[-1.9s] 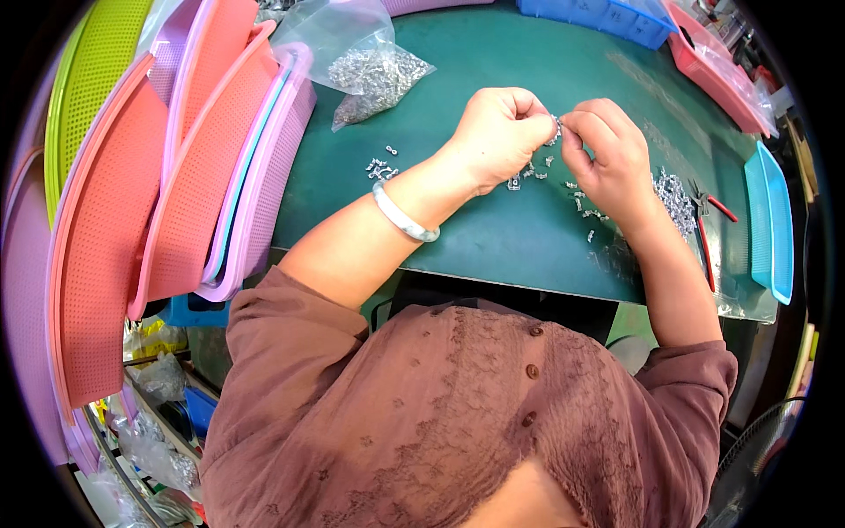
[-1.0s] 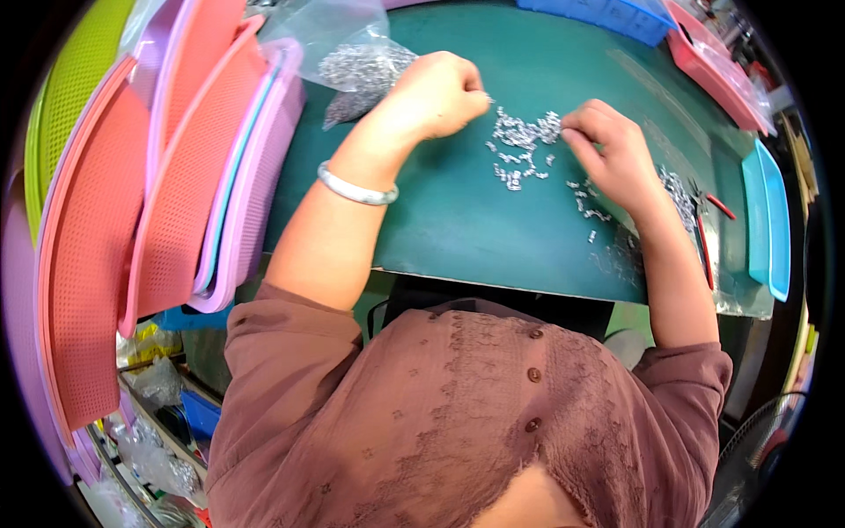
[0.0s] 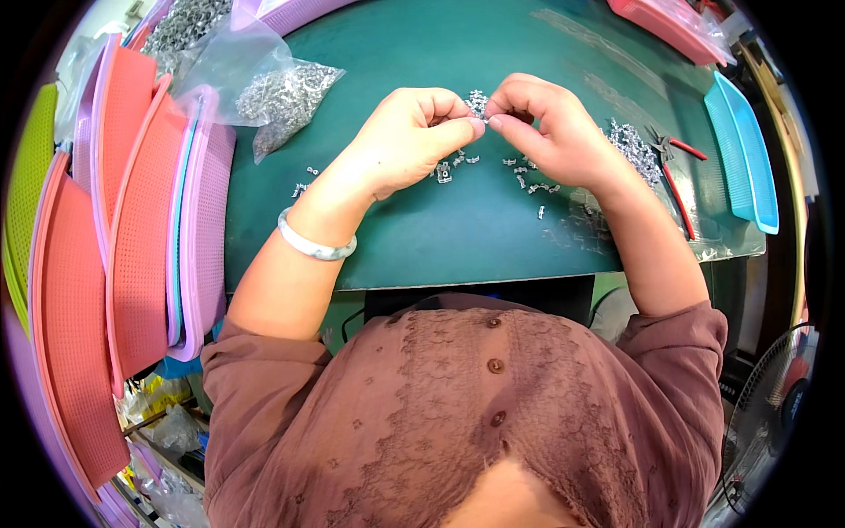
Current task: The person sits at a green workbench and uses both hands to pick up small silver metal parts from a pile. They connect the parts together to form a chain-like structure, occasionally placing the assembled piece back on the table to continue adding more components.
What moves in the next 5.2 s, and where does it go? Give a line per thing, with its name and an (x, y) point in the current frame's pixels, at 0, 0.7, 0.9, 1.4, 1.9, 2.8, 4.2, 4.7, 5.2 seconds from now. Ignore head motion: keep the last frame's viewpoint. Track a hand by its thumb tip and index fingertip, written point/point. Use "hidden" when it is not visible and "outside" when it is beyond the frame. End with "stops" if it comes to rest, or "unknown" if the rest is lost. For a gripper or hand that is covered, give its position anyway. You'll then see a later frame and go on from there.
handful of small silver metal parts: hidden hidden hidden hidden (430, 126) (440, 152) (432, 124) (446, 149) hidden
small silver metal part: hidden hidden hidden hidden (477, 157) (483, 122) hidden hidden hidden
left hand: (483, 124)/(477, 134) (480, 114)/(480, 117) (481, 118)/(480, 122) (472, 111)/(479, 120) (452, 94)/(456, 97) (476, 122)/(478, 129) (447, 98)/(452, 95) (478, 119)/(480, 129) (476, 116)/(480, 119)
right hand: (498, 121)/(497, 114) (495, 113)/(492, 122) (495, 116)/(492, 124) (499, 116)/(488, 111) (493, 150)/(486, 142) (496, 121)/(496, 110) (509, 133)/(503, 119) (498, 120)/(502, 111) (495, 124)/(492, 116)

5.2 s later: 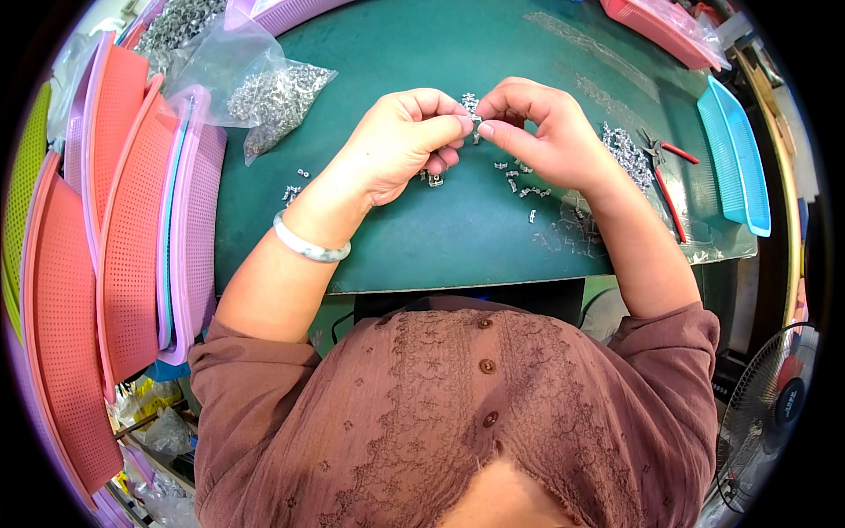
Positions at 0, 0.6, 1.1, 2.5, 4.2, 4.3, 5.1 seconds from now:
left hand: (469, 120)/(472, 123) (474, 125)/(475, 121) (445, 103)/(455, 97) (469, 126)/(473, 119) (467, 119)/(469, 118) (468, 120)/(469, 118) (444, 98)/(450, 103)

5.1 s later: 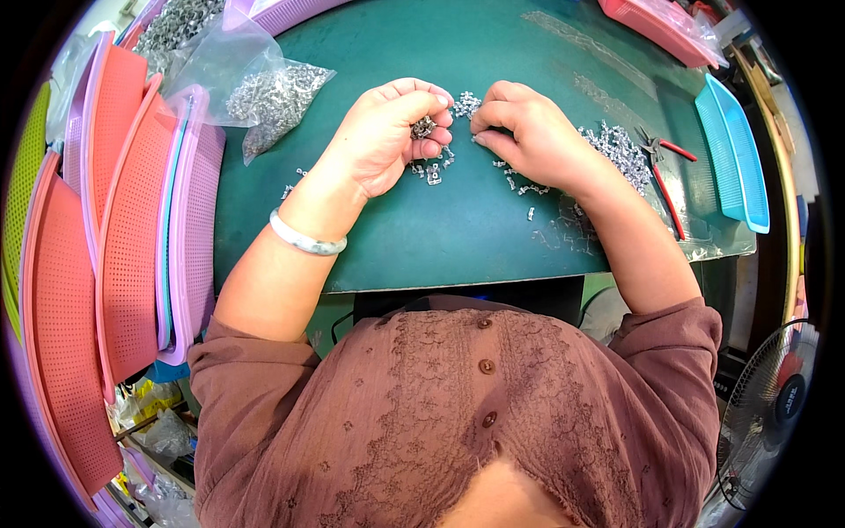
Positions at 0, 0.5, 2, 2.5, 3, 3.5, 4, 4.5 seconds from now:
handful of small silver metal parts: (422, 127) (439, 149) (426, 123) (435, 146) (433, 140) (431, 135) (425, 127) (431, 141)
small silver metal part: (473, 137) (472, 118) hidden hidden hidden hidden hidden hidden
left hand: (441, 96)/(447, 102) (464, 117)/(470, 129) (435, 91)/(450, 98) (464, 110)/(467, 125) (465, 114)/(467, 118) (454, 106)/(459, 110) (439, 92)/(445, 104) (458, 110)/(460, 117)
right hand: (485, 136)/(483, 129) (485, 122)/(487, 111) (480, 120)/(486, 114) (485, 122)/(489, 112) (486, 121)/(488, 114) (494, 106)/(489, 100) (498, 124)/(492, 115) (493, 120)/(493, 116)

